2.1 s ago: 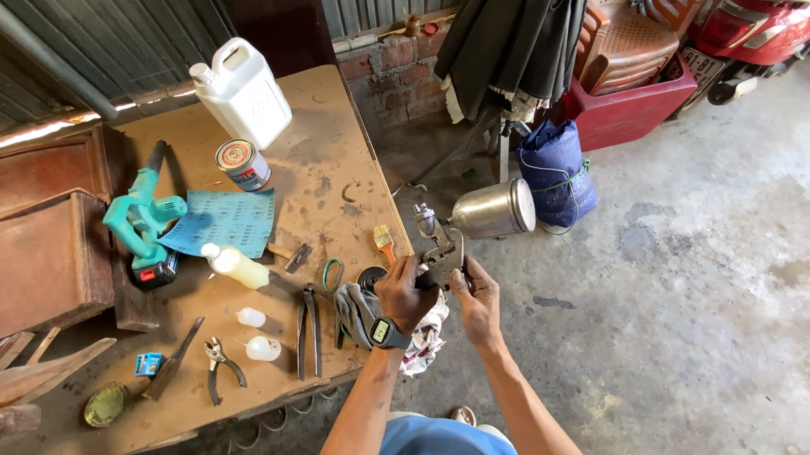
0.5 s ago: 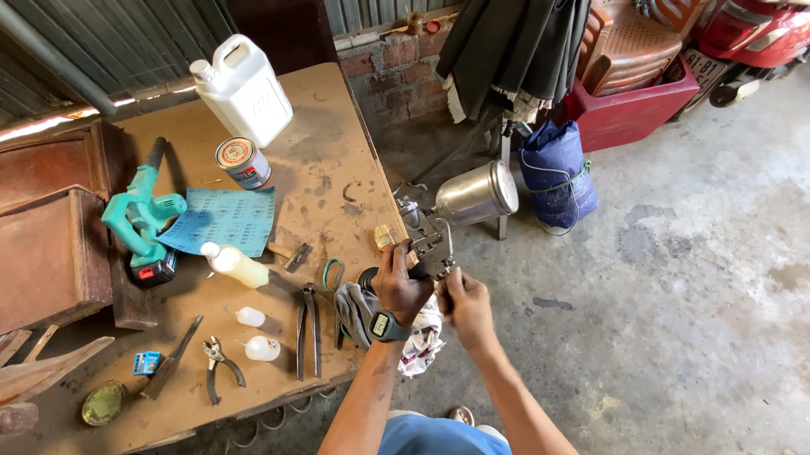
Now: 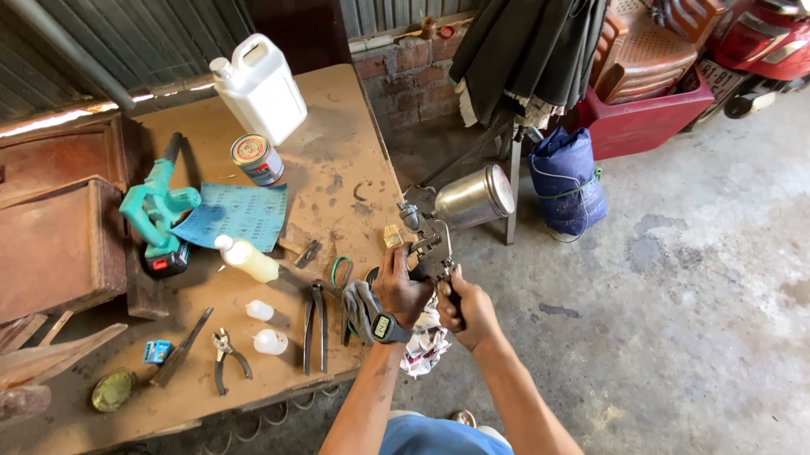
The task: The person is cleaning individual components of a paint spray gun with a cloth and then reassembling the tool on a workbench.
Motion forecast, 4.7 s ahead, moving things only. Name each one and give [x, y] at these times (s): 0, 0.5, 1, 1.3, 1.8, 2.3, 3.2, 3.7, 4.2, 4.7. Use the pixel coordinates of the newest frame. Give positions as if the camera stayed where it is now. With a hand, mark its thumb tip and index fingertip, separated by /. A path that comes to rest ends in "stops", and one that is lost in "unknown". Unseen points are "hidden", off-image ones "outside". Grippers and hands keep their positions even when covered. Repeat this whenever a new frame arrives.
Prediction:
metal paint spray gun with cup: [442, 231] [433, 235] [434, 238] [432, 239] [438, 242] [436, 241] [441, 247] [461, 230] [462, 203] [457, 219]
left hand: [417, 275]/[414, 243] [405, 266]/[404, 247] [405, 274]/[403, 251] [407, 276]/[404, 256] [418, 273]/[413, 261] [422, 273]/[411, 257] [429, 283]/[419, 274] [452, 282]/[427, 260] [438, 290]/[432, 262] [403, 299]/[410, 282]
right hand: [456, 267]/[443, 294] [441, 275]/[436, 293] [440, 278]/[433, 300] [431, 287]/[433, 295] [415, 293]/[429, 284] [431, 290]/[446, 294] [406, 300]/[418, 273] [440, 253]/[435, 256] [416, 228]/[414, 227] [420, 246]/[421, 238]

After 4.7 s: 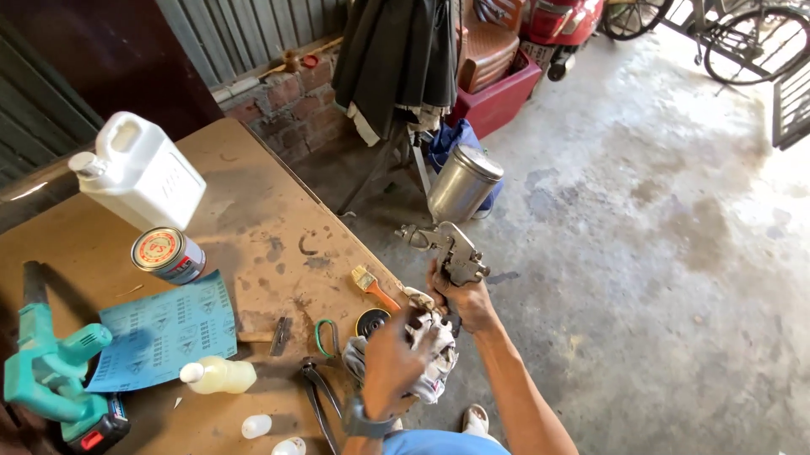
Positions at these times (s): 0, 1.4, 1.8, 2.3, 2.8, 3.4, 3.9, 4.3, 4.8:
metal paint spray gun with cup: [456, 238] [419, 247] [424, 246] [427, 248] [425, 252] [421, 248] stops
left hand: [440, 335]/[435, 316] [474, 274]/[466, 272] [474, 280]/[468, 269] [477, 286]/[470, 274] [477, 289]/[468, 280] [481, 291]/[466, 278] [480, 287]/[469, 270] stops
right hand: [433, 277]/[427, 269] [404, 296]/[412, 298] [412, 297]/[421, 301] [407, 313]/[412, 310] [403, 314]/[421, 322] [403, 315]/[414, 325] [409, 311]/[416, 320] stops

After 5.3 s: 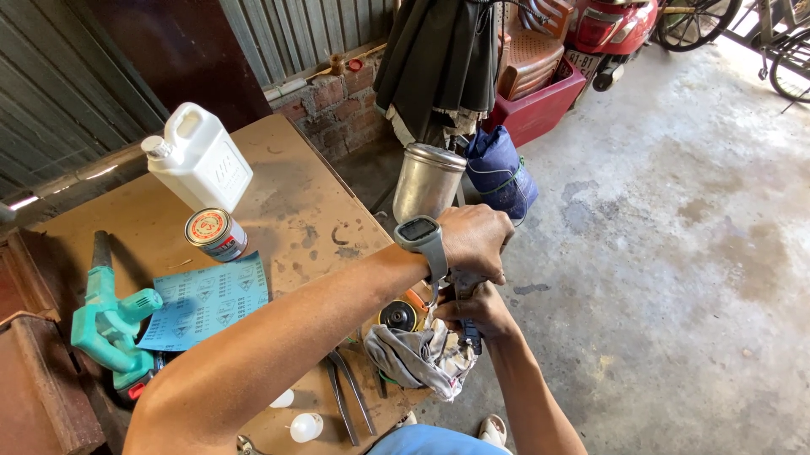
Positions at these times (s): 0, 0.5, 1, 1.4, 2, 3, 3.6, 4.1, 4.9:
metal paint spray gun with cup: [448, 236] [447, 240] [457, 238] [499, 240] [533, 242] [555, 271] [555, 265] [558, 265] [552, 255]
left hand: [505, 283]/[494, 261] [506, 275]/[493, 270] [514, 282]/[497, 269] [558, 283]/[539, 270] [609, 276]/[593, 265] [613, 273]/[599, 270] [627, 285]/[606, 277] [617, 277]/[601, 278] [612, 270]/[593, 270]
right hand: [437, 312]/[444, 292] [434, 310]/[442, 311] [443, 306]/[453, 319] [485, 306]/[492, 312] [516, 306]/[516, 305] [573, 319]/[554, 300] [561, 328]/[557, 317] [572, 332]/[554, 304] [560, 320]/[554, 312]

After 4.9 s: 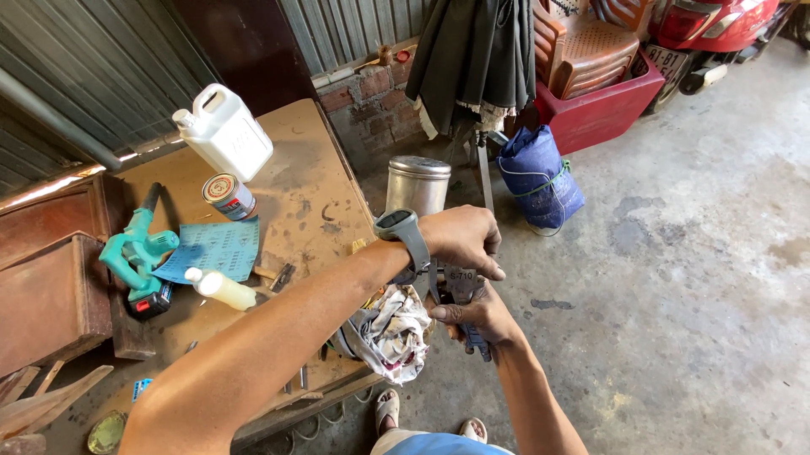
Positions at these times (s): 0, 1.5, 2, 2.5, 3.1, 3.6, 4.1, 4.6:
metal paint spray gun with cup: [440, 248] [439, 239] [439, 237] [444, 239] [450, 243] [452, 240] [459, 242] [460, 238]
left hand: [501, 273]/[487, 270] [499, 269]/[485, 266] [497, 270]/[485, 266] [502, 273]/[491, 269] [511, 286]/[493, 274] [514, 282]/[497, 278] [506, 293]/[493, 279] [504, 292]/[493, 272]
right hand: [426, 310]/[431, 303] [416, 297]/[431, 303] [416, 285]/[426, 282] [421, 287]/[433, 292] [427, 308]/[440, 306] [427, 301]/[438, 304] [434, 289]/[442, 266] [423, 287]/[429, 277]

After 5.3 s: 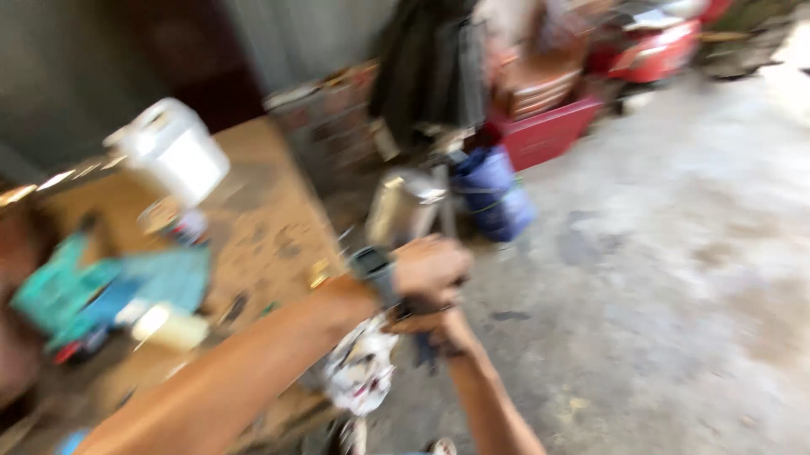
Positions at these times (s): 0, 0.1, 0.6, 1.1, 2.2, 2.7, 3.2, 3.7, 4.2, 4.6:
metal paint spray gun with cup: [414, 259] [410, 258] [420, 245] [417, 247] [420, 252] [409, 260] [393, 263] [386, 275] [315, 267] [281, 265]
left hand: [462, 298]/[451, 284] [452, 298]/[444, 285] [457, 298]/[450, 279] [460, 292]/[455, 278] [457, 302]/[460, 303] [440, 313]/[442, 317] [423, 319]/[417, 308] [287, 339]/[283, 313] [259, 275]/[270, 255] [251, 271]/[256, 257]
right hand: [395, 318]/[391, 311] [388, 320]/[387, 310] [391, 312]/[389, 284] [402, 317]/[390, 306] [344, 349]/[340, 325] [394, 360]/[390, 339] [382, 338]/[378, 317] [381, 337]/[366, 280] [299, 329]/[292, 264] [260, 317]/[260, 256]

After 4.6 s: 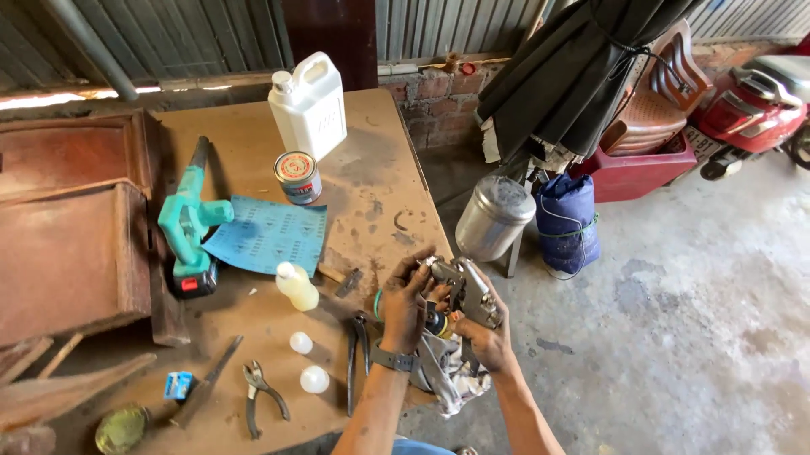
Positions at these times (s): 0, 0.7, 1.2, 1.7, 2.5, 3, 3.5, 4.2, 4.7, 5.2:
metal paint spray gun with cup: [471, 270] [430, 303] [404, 302] [416, 295] [442, 261] [360, 269] [353, 279] stops
grey rag: [437, 370] [437, 370] [437, 370] [437, 370] [437, 370] [409, 341] [452, 340] [511, 330] [517, 337] [467, 317]
left hand: [427, 264]/[428, 250] [409, 277]/[418, 291] [382, 284]/[380, 295] [376, 272]/[392, 271] [424, 313]/[412, 273] [364, 303]/[339, 292] [361, 314]/[336, 294] [487, 323]/[497, 281] [443, 287]/[500, 284] [455, 279]/[463, 267]
right hand: [449, 321]/[465, 259] [410, 344]/[430, 304] [384, 342]/[400, 302] [386, 332]/[410, 294] [406, 270]/[430, 246] [408, 351]/[429, 320] [467, 330]/[467, 332] [487, 303]/[496, 301] [483, 291]/[489, 283] [450, 270]/[447, 281]

